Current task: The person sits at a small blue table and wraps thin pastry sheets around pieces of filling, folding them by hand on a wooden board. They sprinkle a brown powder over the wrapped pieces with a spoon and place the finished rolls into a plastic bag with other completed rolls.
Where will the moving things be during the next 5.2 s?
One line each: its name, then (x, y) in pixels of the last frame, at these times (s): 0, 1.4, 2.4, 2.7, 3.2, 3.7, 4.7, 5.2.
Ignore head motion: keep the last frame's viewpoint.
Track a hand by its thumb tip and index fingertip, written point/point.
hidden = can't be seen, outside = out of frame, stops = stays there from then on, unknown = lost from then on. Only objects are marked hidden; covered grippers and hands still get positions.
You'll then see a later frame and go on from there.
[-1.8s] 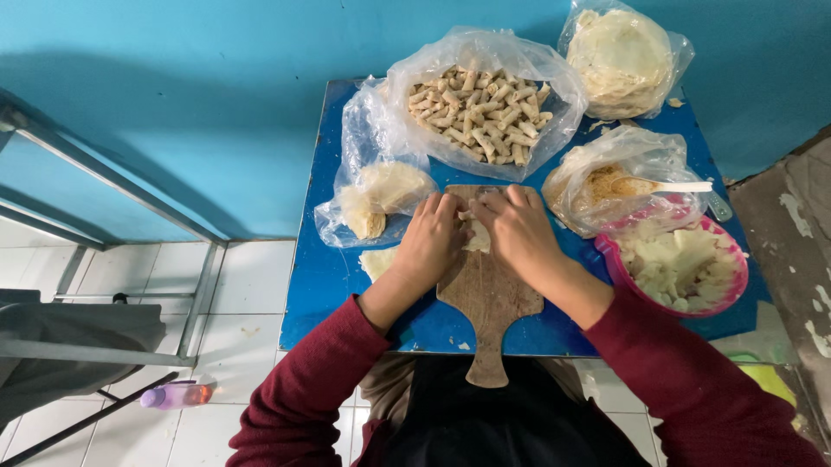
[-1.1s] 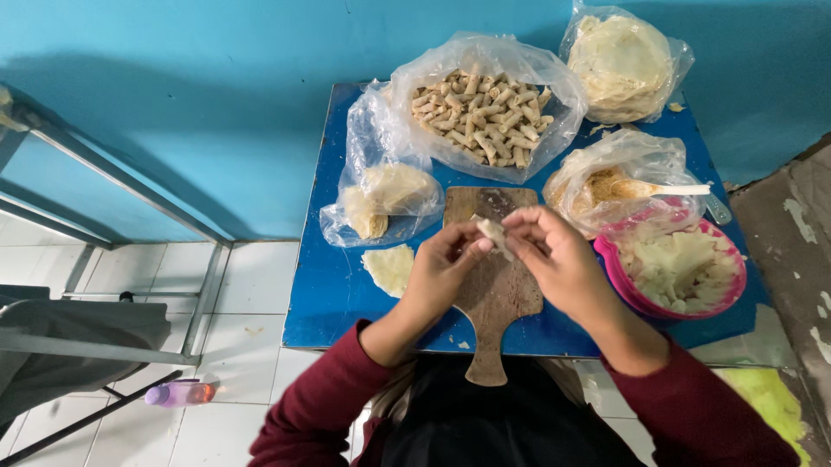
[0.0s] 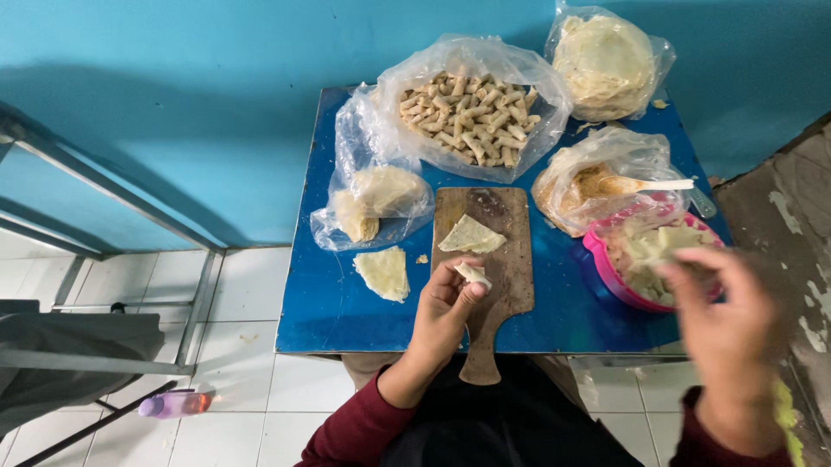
small pastry roll: (473, 274) (498, 340) (500, 350) (498, 343) (499, 348) (503, 352) (493, 362) (479, 356)
left hand: (481, 286)/(479, 264) (497, 352)/(497, 312) (497, 360)/(481, 294) (491, 355)/(470, 292) (495, 365)/(467, 294) (501, 369)/(466, 300) (507, 372)/(496, 351) (492, 369)/(484, 349)
right hand: (665, 267)/(687, 265) (563, 383)/(557, 358) (565, 363)/(512, 346) (568, 356)/(521, 343) (525, 360)/(537, 320) (528, 355)/(539, 318) (537, 385)/(554, 364) (538, 313)/(517, 287)

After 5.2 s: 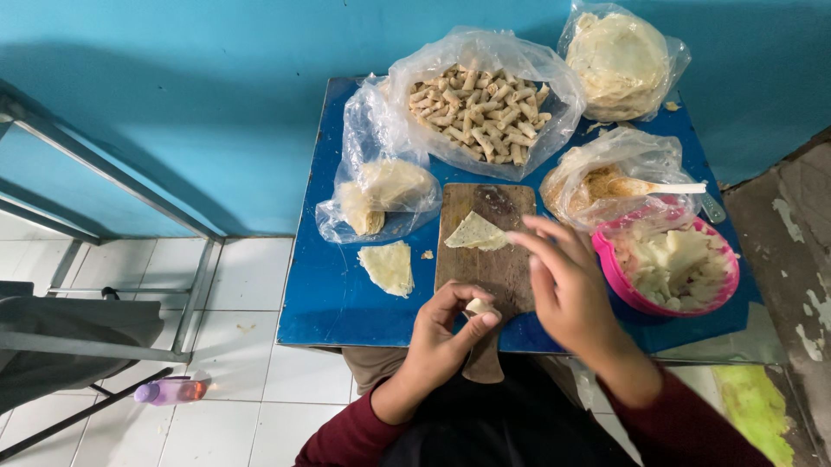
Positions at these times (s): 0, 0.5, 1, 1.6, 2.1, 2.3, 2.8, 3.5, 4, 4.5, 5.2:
small pastry roll: (482, 307) (439, 303) (425, 294) (438, 294) (439, 294) (443, 290) (476, 308) hidden hidden hidden hidden
triangular pastry wrapper: (476, 233) (450, 238) (444, 236) (451, 234) (457, 234) (459, 232) (467, 233) (483, 233) (464, 228) (479, 232) (480, 230)
white plastic spoon: (658, 188) (658, 188) (658, 188) (658, 188) (658, 188) (658, 188) (658, 188) (658, 188) (658, 188) (645, 184) (621, 167)
plastic bag of brown powder: (615, 182) (615, 182) (615, 182) (615, 182) (615, 182) (615, 182) (615, 182) (615, 182) (615, 182) (615, 182) (595, 180)
left hand: (493, 319)/(487, 301) (449, 311)/(445, 295) (434, 302)/(431, 279) (445, 303)/(438, 283) (446, 304)/(438, 288) (452, 302)/(445, 283) (468, 307)/(482, 291) (460, 227)/(453, 225) (455, 226)/(442, 218) (457, 231)/(454, 223) (590, 218)/(558, 185)
right hand: (538, 264)/(520, 239) (488, 248)/(458, 222) (485, 235)/(451, 216) (479, 243)/(452, 222) (496, 234)/(472, 226) (504, 235)/(470, 220) (521, 251)/(487, 237) (542, 251)/(536, 235) (464, 227)/(456, 205) (625, 191)/(643, 157) (617, 164)/(617, 157)

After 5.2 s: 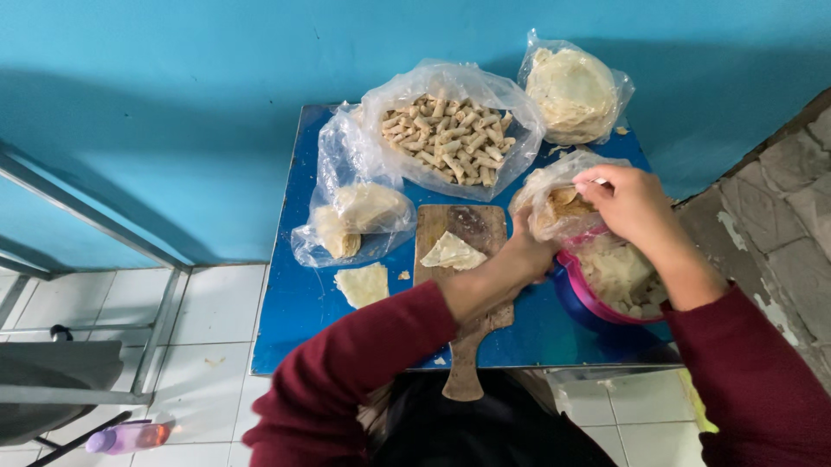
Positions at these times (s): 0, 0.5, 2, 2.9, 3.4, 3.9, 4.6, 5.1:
white plastic spoon: (584, 188) (592, 190) (595, 190) (458, 247) (510, 228) (562, 209) stops
left hand: (559, 240)/(528, 208) (552, 235)/(535, 201) (452, 250)/(449, 236) (423, 252)/(413, 247) (424, 249)/(416, 242) (437, 244)/(433, 233) (439, 247)/(438, 234) (441, 253)/(441, 239)
right hand: (581, 187)/(581, 180) (621, 176)/(610, 176) (624, 177)/(616, 179) (473, 267)/(461, 253) (566, 212)/(564, 180) (462, 251)/(471, 245) (464, 237)/(467, 222) (454, 246)/(457, 230)

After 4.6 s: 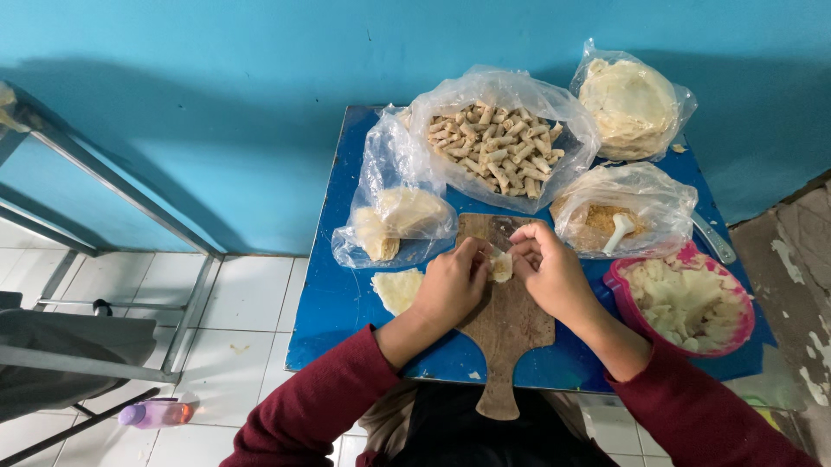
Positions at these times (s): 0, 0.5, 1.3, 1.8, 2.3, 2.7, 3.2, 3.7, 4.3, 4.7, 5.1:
triangular pastry wrapper: (500, 265) (498, 264) (497, 255) (493, 265) (490, 266) (494, 271) (494, 263) (492, 260) (489, 248) (505, 244) (501, 254)
left hand: (486, 264)/(485, 251) (488, 271)/(489, 257) (489, 264)/(485, 261) (484, 257)/(484, 253) (485, 268)/(483, 266) (488, 272)/(482, 262) (485, 264)/(480, 261) (485, 268)/(482, 263) (476, 251)/(486, 234) (495, 256)/(499, 228) (487, 264)/(484, 238)
right hand: (511, 255)/(515, 240) (501, 265)/(506, 248) (506, 270)/(512, 263) (503, 260)/(501, 255) (500, 267)/(502, 264) (499, 272)/(504, 264) (501, 261)/(503, 258) (497, 264)/(500, 259) (513, 258)/(496, 242) (518, 247)/(511, 225) (506, 263)/(502, 246)

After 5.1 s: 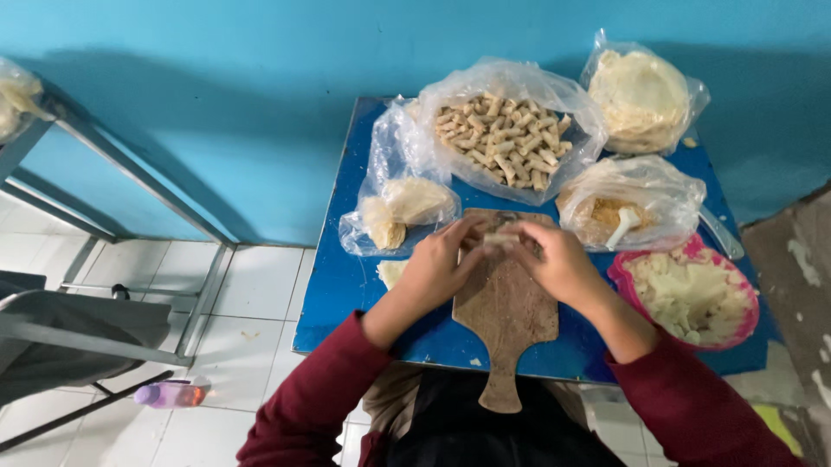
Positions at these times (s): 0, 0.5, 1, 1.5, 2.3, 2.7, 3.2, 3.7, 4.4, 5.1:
layered pastry wrapper piece: (391, 272) (405, 286) (482, 256) (495, 232) (462, 208) (470, 213) (493, 227) (466, 207) (491, 243) (493, 251)
thin pastry sheet: hidden hidden hidden hidden (520, 202) (492, 250) (496, 258) (486, 247) hidden hidden
left hand: (486, 249)/(484, 224) (393, 288)/(389, 262) (472, 261)/(468, 234) (479, 222)/(483, 198) (463, 216)/(438, 178) (451, 211)/(442, 174) (478, 226)/(467, 185) (449, 211)/(429, 174) (478, 258)/(471, 245) (472, 244)/(468, 244)
right hand: (506, 249)/(501, 233) (532, 184)/(550, 137) (527, 225)/(527, 217) (503, 238)/(506, 231) (524, 220)/(526, 215) (490, 261)/(501, 243) (505, 235)/(508, 229) (499, 253)/(504, 249) (502, 252)/(505, 248) (504, 244)/(509, 238)

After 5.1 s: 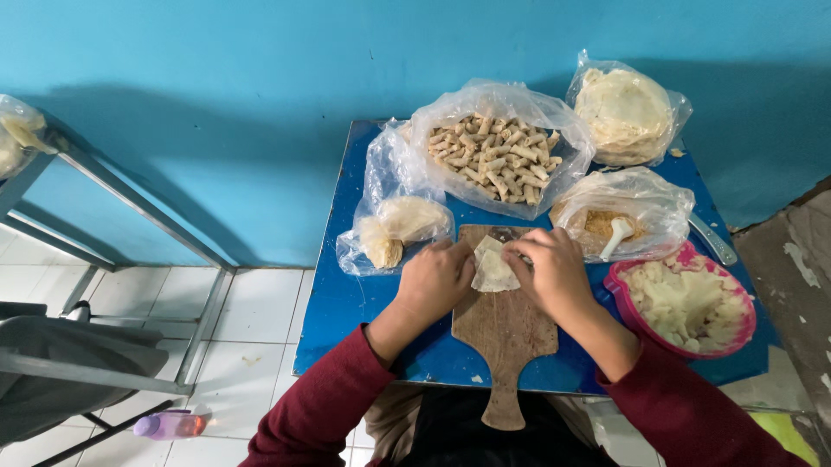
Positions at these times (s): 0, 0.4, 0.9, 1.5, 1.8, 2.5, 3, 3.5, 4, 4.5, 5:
layered pastry wrapper piece: (492, 265) (492, 264) (488, 262) (500, 270) (497, 270) (500, 270) (498, 269) (496, 268) (498, 269) (501, 282) (501, 282)
pastry wrapper piece: hidden hidden hidden hidden hidden hidden hidden (386, 242) (381, 227) (497, 247) (501, 238)
left hand: (471, 259)/(468, 259) (472, 264)/(468, 263) (459, 242)/(469, 228) (487, 269)/(486, 230) (483, 268)/(481, 240) (408, 221)/(434, 193) (361, 229)/(380, 208) (377, 228)/(374, 223) (366, 218)/(366, 209) (491, 235)/(500, 227) (490, 255)/(488, 202)
right hand: (503, 258)/(507, 251) (501, 259)/(508, 257) (504, 253)/(511, 244) (507, 263)/(507, 229) (506, 266)/(506, 234) (512, 252)/(520, 230) (507, 255)/(514, 232) (503, 258)/(510, 235) (504, 256)/(511, 234) (505, 268)/(519, 248) (508, 254)/(519, 233)

